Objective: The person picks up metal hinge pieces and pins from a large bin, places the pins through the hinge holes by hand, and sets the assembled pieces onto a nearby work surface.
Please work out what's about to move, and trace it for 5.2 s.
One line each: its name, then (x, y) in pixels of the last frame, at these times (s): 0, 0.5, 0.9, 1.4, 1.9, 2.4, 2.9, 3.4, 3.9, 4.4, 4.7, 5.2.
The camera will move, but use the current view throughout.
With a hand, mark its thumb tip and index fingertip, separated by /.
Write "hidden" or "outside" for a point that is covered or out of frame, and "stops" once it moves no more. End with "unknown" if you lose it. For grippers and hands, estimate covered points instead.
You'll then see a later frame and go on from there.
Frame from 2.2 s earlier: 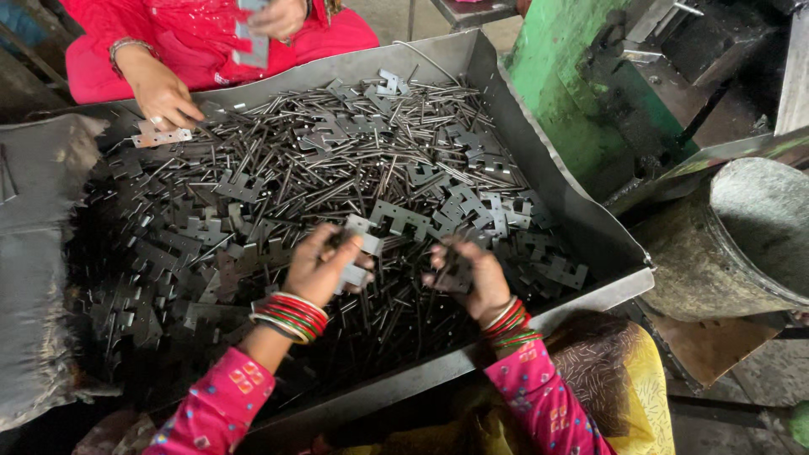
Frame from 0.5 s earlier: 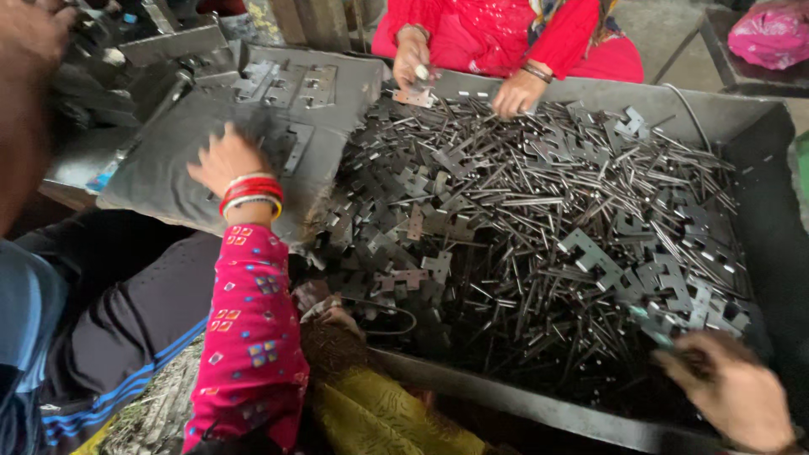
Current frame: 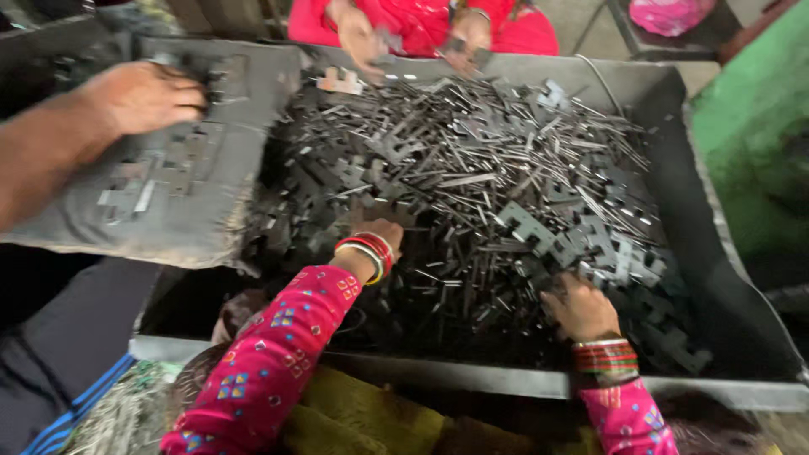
notched steel hinge leaf: hidden hidden (453, 216) (443, 191) (509, 284) (178, 132) (181, 174) (181, 174) (181, 174) (181, 174) (181, 174) hidden
notched steel hinge leaf: hidden (573, 292) (572, 316) (626, 294) (516, 287) (187, 134) (196, 167) (196, 167) (196, 167) (196, 167) (196, 167) hidden
notched steel hinge leaf: hidden hidden hidden hidden hidden hidden hidden (377, 215) (452, 226) (475, 261) (490, 252) (162, 139)
notched steel hinge leaf: hidden hidden hidden hidden hidden (543, 273) (553, 286) (573, 297) (513, 298) (547, 298) (498, 258) (185, 148)
left hand: (401, 253)/(392, 244) (395, 271)/(397, 255) (434, 209)/(435, 184) (423, 200)/(436, 177) (507, 313)/(509, 281) (190, 133)/(190, 132) (405, 214)/(396, 201) (393, 248)/(393, 246) (435, 226)/(434, 211) (495, 257)/(484, 257) (477, 276)/(474, 255) (155, 128)/(151, 124)
right hand: (547, 297)/(561, 286) (563, 302)/(574, 291) (565, 318)/(554, 309) (611, 282)/(614, 276) (528, 293)/(511, 283) (534, 285)/(551, 271) (537, 288)/(547, 276) (574, 278)/(562, 282) (511, 305)/(516, 289) (546, 282)/(531, 272) (531, 282)/(517, 274) (526, 294)/(544, 279)

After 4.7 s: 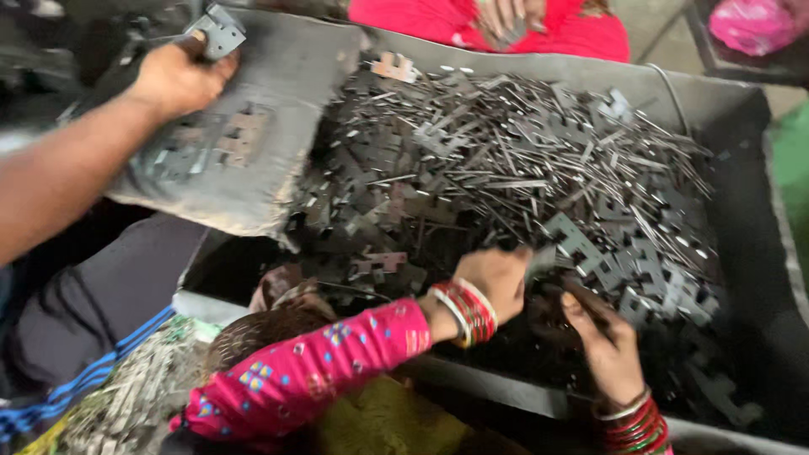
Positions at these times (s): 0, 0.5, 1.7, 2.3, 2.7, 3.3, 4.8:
notched steel hinge leaf: (540, 263) (230, 103) (256, 139) (256, 139) (256, 139) hidden hidden
notched steel hinge leaf: (546, 270) (249, 115) (269, 135) (269, 135) (269, 135) hidden hidden
notched steel hinge leaf: hidden hidden hidden (532, 183) (563, 305) (231, 83) (234, 142)
notched steel hinge leaf: hidden hidden (572, 304) (715, 338) (570, 311) (240, 83) (257, 138)
notched steel hinge leaf: (575, 244) (575, 244) (575, 244) (575, 244) (575, 244) (570, 238) (536, 263)
left hand: (520, 285)/(520, 263) (221, 92)/(218, 87) (442, 208)/(439, 211) (524, 183)/(528, 172) (559, 332)/(562, 294) (236, 90)/(234, 84) (478, 187)/(475, 187)
right hand: (578, 301)/(562, 290) (563, 310)/(585, 298) (557, 320)/(582, 318) (732, 314)/(716, 313) (587, 295)/(561, 293) (580, 265)/(598, 273) (539, 281)/(542, 256)

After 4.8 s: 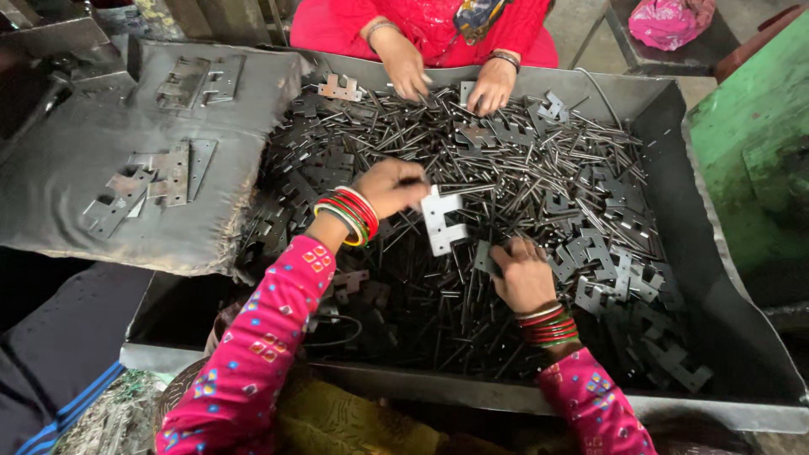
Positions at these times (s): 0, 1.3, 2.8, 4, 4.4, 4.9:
notched steel hinge leaf: (442, 220) (494, 270) (199, 164) stops
notched steel hinge leaf: (490, 259) (503, 271) (216, 162) stops
notched steel hinge leaf: hidden hidden hidden (449, 228) (459, 202) (497, 296)
notched steel hinge leaf: hidden hidden (668, 273) (544, 274) (539, 299) (506, 297)
left hand: (425, 193)/(423, 193) (488, 290)/(489, 266) (407, 277)/(409, 266) (451, 212)/(449, 217) (461, 216)/(446, 173) (504, 313)/(492, 279)
right hand: (496, 276)/(495, 252) (526, 266)/(498, 270) (665, 297)/(651, 277) (522, 274)/(521, 268) (537, 281)/(524, 266) (524, 275)/(501, 268)

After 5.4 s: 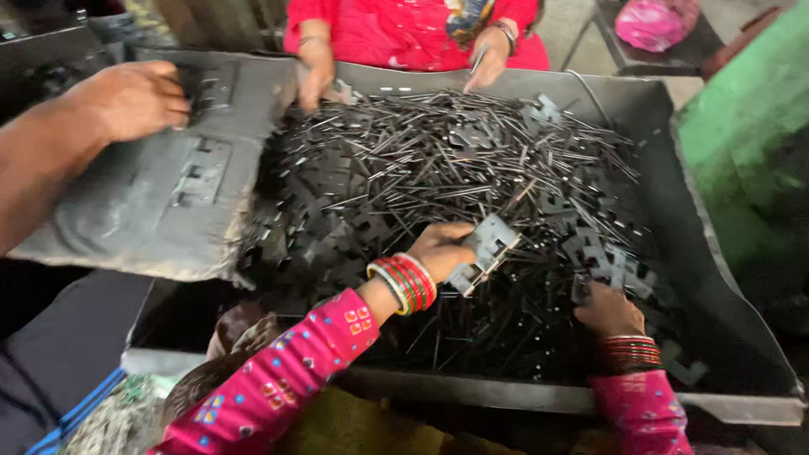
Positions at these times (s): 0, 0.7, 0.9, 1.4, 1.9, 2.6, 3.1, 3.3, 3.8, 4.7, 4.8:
notched steel hinge leaf: (480, 253) (170, 151) (172, 162) (188, 173) (188, 173) (188, 173) hidden hidden hidden hidden hidden
notched steel hinge leaf: (492, 255) (196, 154) (199, 162) (205, 170) (205, 170) (205, 170) hidden hidden hidden hidden hidden
notched steel hinge leaf: hidden (592, 254) (590, 254) (647, 253) (529, 301) (594, 299) (501, 300) (483, 270) (185, 127) (180, 180) (180, 180)
notched steel hinge leaf: hidden hidden hidden hidden hidden (443, 228) (494, 298) (471, 269) (173, 131) (160, 183) (160, 183)
notched steel hinge leaf: hidden hidden hidden hidden hidden hidden hidden hidden hidden (701, 314) (664, 319)
left hand: (475, 258)/(486, 246) (155, 146)/(159, 139) (141, 165)/(145, 166) (401, 264)/(398, 248) (389, 286)/(391, 278) (434, 229)/(441, 217) (495, 327)/(494, 306) (465, 269)/(474, 253) (176, 137)/(176, 139) (375, 322)/(381, 315) (387, 304)/(392, 295)
right hand: (579, 312)/(590, 290) (601, 273)/(599, 282) (585, 270)/(588, 285) (638, 288)/(637, 273) (509, 306)/(512, 298) (579, 284)/(575, 280) (523, 289)/(506, 288) (525, 305)/(533, 286) (602, 322)/(617, 312) (696, 311)/(688, 298) (678, 310)/(661, 294)

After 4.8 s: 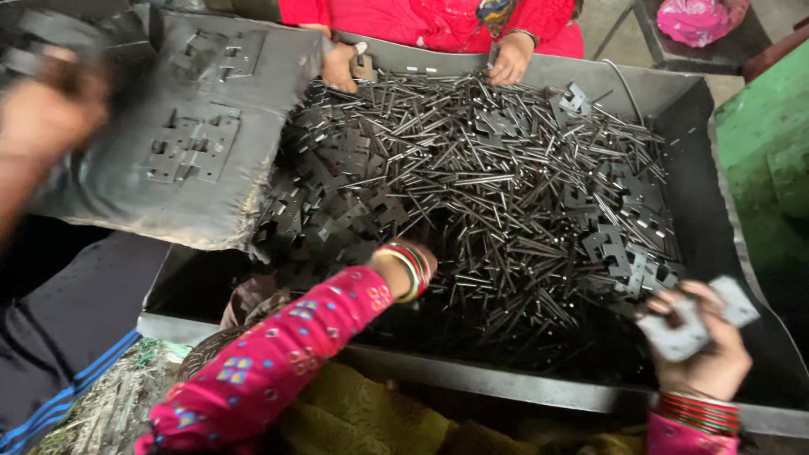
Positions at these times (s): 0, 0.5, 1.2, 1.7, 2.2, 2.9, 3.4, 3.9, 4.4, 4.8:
notched steel hinge leaf: (696, 318) (514, 271) (559, 280) (518, 303) (504, 283) (481, 285) (529, 290) (377, 132) (140, 139) hidden
notched steel hinge leaf: hidden (445, 266) (400, 278) (460, 289) (494, 280) (469, 278) (519, 288) (371, 133) (128, 144) hidden
left hand: (407, 284)/(412, 276) (433, 280)/(431, 258) (413, 261)/(404, 227) (471, 297)/(462, 285) (487, 291)/(482, 279) (469, 280)/(478, 259) (493, 291)/(514, 269) (370, 159)/(374, 134) (138, 136)/(119, 129) (416, 184)/(407, 172)
right hand: (713, 310)/(696, 292) (511, 282)/(524, 281) (544, 289)/(535, 272) (519, 278)/(498, 284) (529, 287)/(520, 276) (598, 289)/(608, 266) (648, 289)/(663, 288) (616, 269)/(649, 281) (612, 267)/(666, 271) (609, 262)/(626, 255)

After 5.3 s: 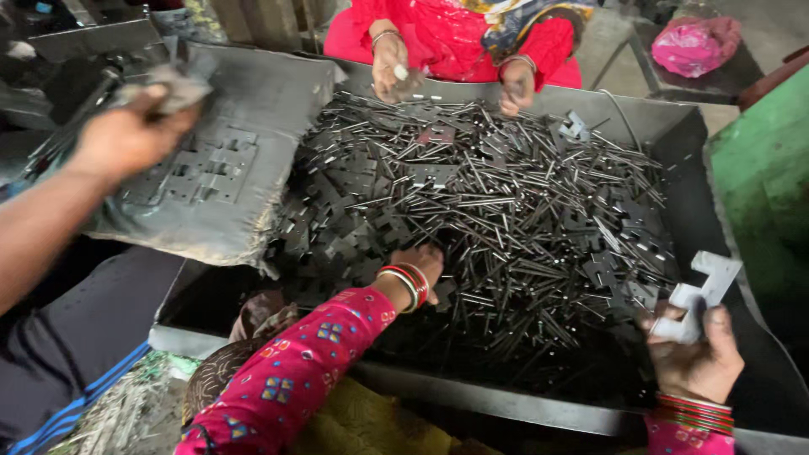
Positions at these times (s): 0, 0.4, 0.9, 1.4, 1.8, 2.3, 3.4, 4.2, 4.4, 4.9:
notched steel hinge leaf: (695, 297) (548, 289) (581, 307) (516, 266) (261, 121) hidden hidden hidden hidden hidden
notched steel hinge leaf: (439, 291) (453, 292) (475, 224) (511, 267) (247, 126) hidden hidden hidden hidden hidden
notched steel hinge leaf: hidden hidden hidden hidden hidden hidden (481, 197) (492, 218) (320, 133) (222, 169)
notched steel hinge leaf: hidden hidden hidden hidden (605, 267) (627, 263) (547, 261) (499, 216) (327, 130) (236, 166)
left hand: (432, 302)/(433, 257) (437, 294)/(431, 269) (471, 214)/(471, 210) (494, 286)/(496, 266) (259, 133)/(255, 129) (441, 222)/(433, 213) (446, 191)/(458, 168) (476, 240)/(473, 225) (326, 147)/(323, 147) (384, 166)/(381, 152)
right hand: (709, 312)/(696, 301) (527, 293)/(537, 285) (582, 295)/(569, 285) (534, 303)/(532, 291) (593, 277)/(611, 271) (620, 256)/(630, 260) (535, 280)/(546, 260) (571, 285)/(571, 274) (622, 282)/(653, 293) (627, 295)/(656, 299)

